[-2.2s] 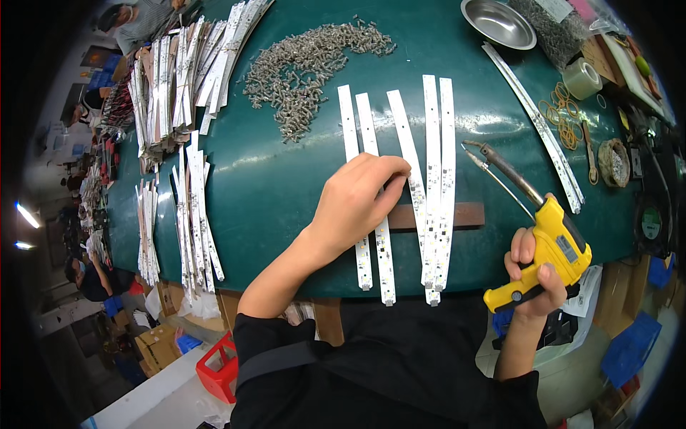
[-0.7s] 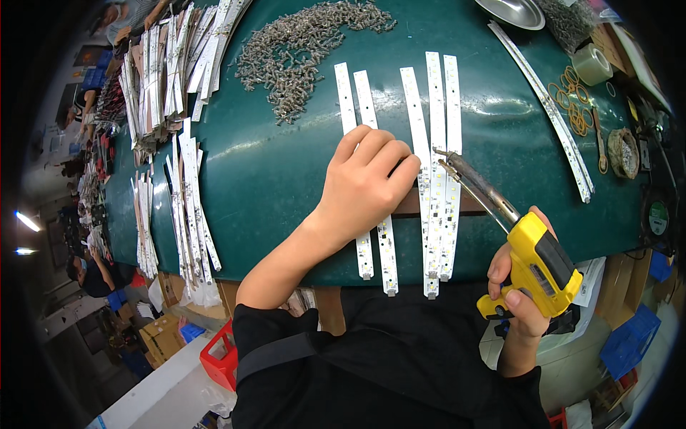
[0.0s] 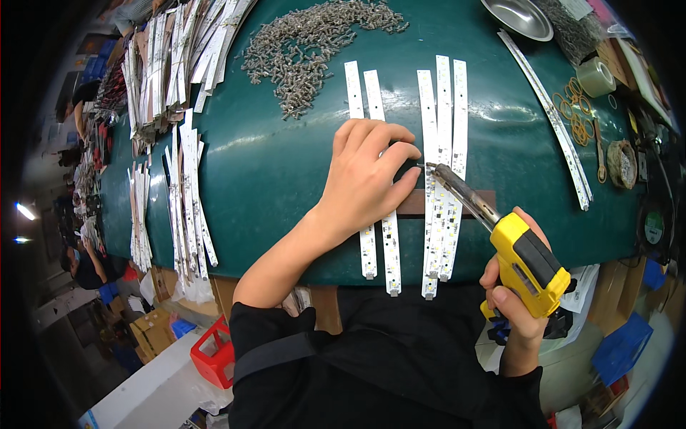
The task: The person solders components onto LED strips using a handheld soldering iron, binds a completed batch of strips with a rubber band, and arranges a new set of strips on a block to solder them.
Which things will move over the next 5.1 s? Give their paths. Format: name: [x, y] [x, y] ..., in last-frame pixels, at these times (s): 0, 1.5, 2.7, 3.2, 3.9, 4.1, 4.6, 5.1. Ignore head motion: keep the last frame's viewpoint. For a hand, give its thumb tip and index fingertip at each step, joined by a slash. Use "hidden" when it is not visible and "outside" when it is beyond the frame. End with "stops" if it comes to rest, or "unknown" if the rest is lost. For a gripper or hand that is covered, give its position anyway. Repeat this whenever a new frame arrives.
yellow soldering gun: [523, 255] [563, 246] [550, 247] [544, 237] [542, 229] [549, 232] [558, 237] [558, 240]
white LED strip: [431, 177] [420, 174] [417, 188] stops
left hand: [408, 168]/[411, 156] [398, 166]/[400, 159] [429, 136]/[431, 127] [424, 137]/[424, 128] [425, 140]/[431, 131] [425, 139]/[433, 131] [418, 128]/[428, 120] [425, 127]/[429, 115]
right hand: [494, 293]/[514, 213] [536, 281]/[552, 209] [523, 278]/[542, 205] [516, 268]/[535, 197] [512, 259]/[531, 188] [518, 261]/[540, 192] [527, 262]/[549, 195] unknown

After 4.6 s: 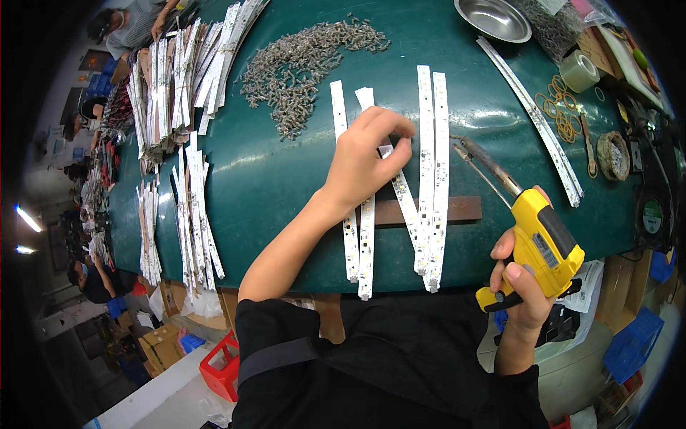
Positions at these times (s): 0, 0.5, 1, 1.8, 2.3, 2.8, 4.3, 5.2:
yellow soldering gun: [542, 235] [543, 238] [544, 241] [540, 243] [542, 230] [550, 229] [526, 193] [515, 184]
white LED strip: [427, 169] [427, 169] [427, 169] [427, 169] [427, 169] [427, 169] [426, 190] [422, 178]
left hand: [402, 142]/[411, 134] [407, 141]/[412, 129] [407, 147]/[415, 137] [412, 154]/[416, 147] [416, 153]/[411, 154] [416, 157]/[413, 154] [410, 178]/[408, 170] [403, 166]/[406, 157]

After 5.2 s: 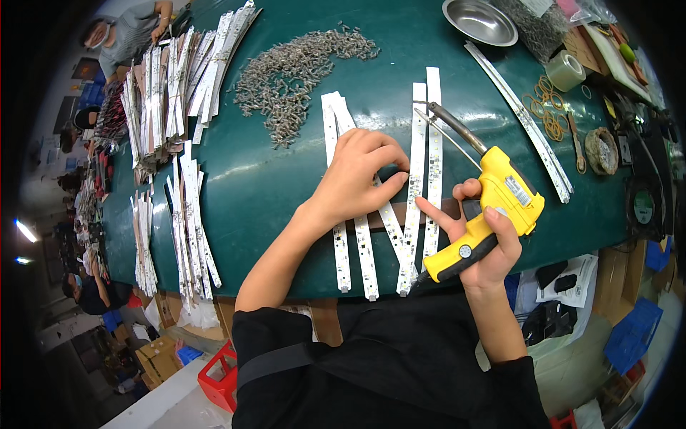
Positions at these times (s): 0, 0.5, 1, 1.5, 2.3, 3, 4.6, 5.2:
yellow soldering gun: [506, 191] [507, 196] [508, 193] [544, 212] [503, 258] [507, 257] [556, 249] [555, 255]
white LED strip: [416, 189] [422, 194] [415, 192] [410, 194] [410, 203] [410, 202] [405, 218] [405, 218]
left hand: [397, 177]/[400, 168] [407, 189]/[412, 187] [403, 193]/[405, 190] [397, 184]/[399, 177] [397, 183]/[400, 177] [397, 182]/[400, 176] [294, 148]/[295, 142] [369, 149]/[366, 137]
right hand: [490, 215]/[482, 170] [494, 222]/[489, 177] [494, 218]/[490, 176] [519, 253]/[508, 194] [475, 289]/[493, 219] [476, 288]/[496, 218] [532, 280]/[535, 232] [528, 284]/[544, 219]

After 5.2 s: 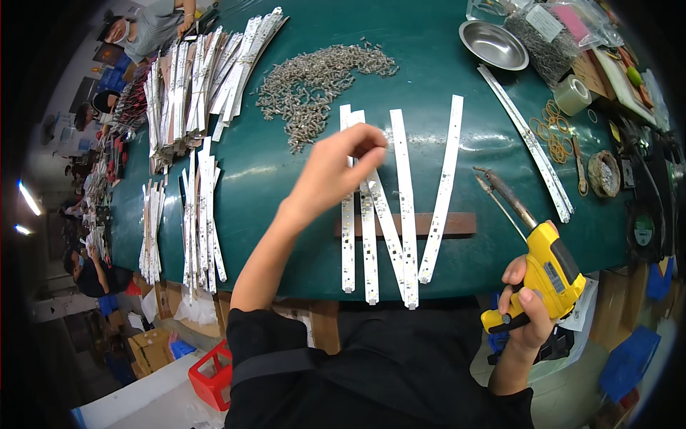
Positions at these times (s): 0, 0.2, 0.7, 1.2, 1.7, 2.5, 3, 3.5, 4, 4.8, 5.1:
yellow soldering gun: [552, 263] [549, 267] [539, 262] [537, 260] [542, 260] [538, 266] [520, 263] [519, 263] [533, 266] [567, 253] [609, 270]
left hand: [381, 154]/[379, 143] [426, 170]/[428, 159] [435, 170]/[438, 164] [435, 171]/[441, 165] [439, 176]/[445, 169] [429, 187]/[437, 179] [429, 185]/[434, 177] [431, 185]/[433, 178] [430, 185]/[432, 179] [427, 185]/[433, 176] [436, 180]/[450, 164]
right hand: [524, 289]/[543, 229] [521, 295]/[535, 237] [510, 288]/[531, 227] [509, 286]/[528, 225] [514, 284]/[534, 224] [511, 290]/[531, 228] [492, 288]/[511, 225] [491, 288]/[509, 226] [505, 292]/[524, 228] [547, 280]/[550, 228] [592, 286]/[600, 242]

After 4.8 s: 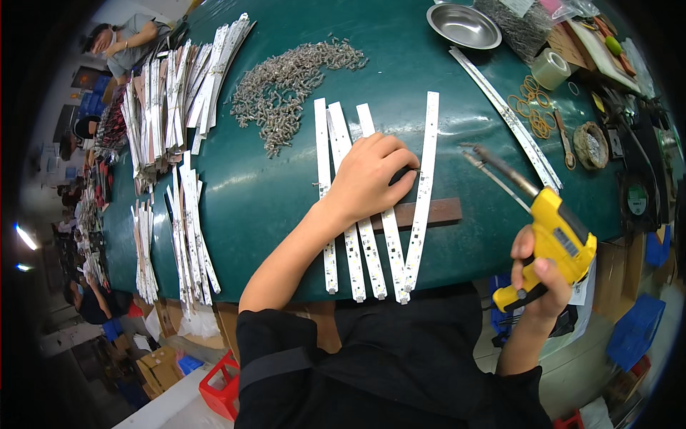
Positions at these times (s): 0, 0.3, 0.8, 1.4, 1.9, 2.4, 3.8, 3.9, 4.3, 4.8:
yellow soldering gun: [560, 231] [605, 244] [558, 194] [509, 238] [458, 268] [572, 211] [569, 199] [566, 196] [569, 196] [557, 189]
white LED strip: [325, 188] [325, 188] [346, 143] [327, 201] [307, 205] [314, 200] hidden hidden hidden hidden
white LED strip: [352, 236] [352, 236] [354, 235] [346, 205] [339, 183] [342, 185] hidden hidden hidden hidden
white LED strip: [366, 228] [366, 228] [365, 229] [358, 205] [357, 200] [378, 198] hidden hidden hidden hidden
white LED strip: [388, 218] [388, 218] [382, 211] [378, 201] [378, 201] [382, 190] hidden hidden hidden hidden
white LED strip: [426, 191] [424, 191] [395, 193] [395, 195] [395, 195] [390, 180] hidden hidden hidden hidden
white LED strip: [512, 121] [512, 121] [512, 121] [471, 146] [415, 186] [420, 177] [402, 129] [400, 126] [339, 150] [391, 192]
white LED strip: [516, 120] [516, 120] [516, 120] [476, 143] [424, 183] [429, 176] [423, 178] [422, 179] [378, 197] [403, 183]
white LED strip: [519, 119] [519, 119] [519, 119] [483, 141] [432, 185] [437, 178] stops
left hand: [407, 175]/[412, 165] [415, 169]/[428, 150] [389, 186]/[396, 156] [336, 220]/[323, 197] [401, 249]/[344, 198] [362, 245]/[312, 196] [404, 191]/[421, 155] [418, 194]/[433, 149] [380, 220]/[384, 171] [388, 181]/[387, 152]
right hand: [541, 260]/[539, 206] [589, 261]/[593, 216] [547, 206]/[577, 164] [513, 243]/[521, 203] [448, 279]/[469, 230] [545, 236]/[568, 167] [567, 219]/[551, 181] [566, 219]/[551, 180] [567, 221]/[553, 179] [553, 220]/[533, 185]

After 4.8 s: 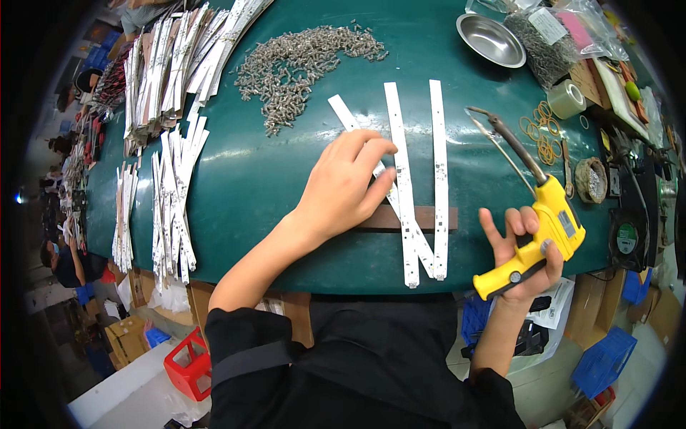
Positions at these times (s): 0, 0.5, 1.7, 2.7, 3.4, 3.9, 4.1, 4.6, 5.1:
yellow soldering gun: [556, 217] [512, 195] [510, 174] [515, 235] [519, 242] [528, 191] [503, 170] [504, 163] [528, 197]
white LED strip: [390, 191] [369, 202] [379, 204] [354, 156] [363, 198] [363, 143] [360, 145] [360, 145] [375, 188]
white LED strip: [404, 184] [411, 205] [410, 200] [409, 202] [407, 198] [397, 194] [391, 192] [393, 193] [389, 201]
white LED strip: [441, 180] [432, 190] [424, 184] [430, 190] [430, 190] [434, 188] [423, 190] [417, 196] [402, 202]
left hand: [390, 180]/[393, 149] [384, 210]/[385, 180] [372, 242]/[404, 217] [357, 213]/[367, 219] [371, 178]/[399, 149] [402, 205]/[413, 160] [391, 201]/[405, 157] [390, 208]/[400, 174] [294, 132]/[299, 120]
right hand: [548, 246]/[533, 209] [507, 224]/[483, 174] [511, 201]/[481, 154] [504, 269]/[485, 213] [515, 278]/[488, 241] [526, 220]/[505, 168] [497, 194]/[474, 155] [494, 183]/[473, 149] [522, 231]/[502, 183]

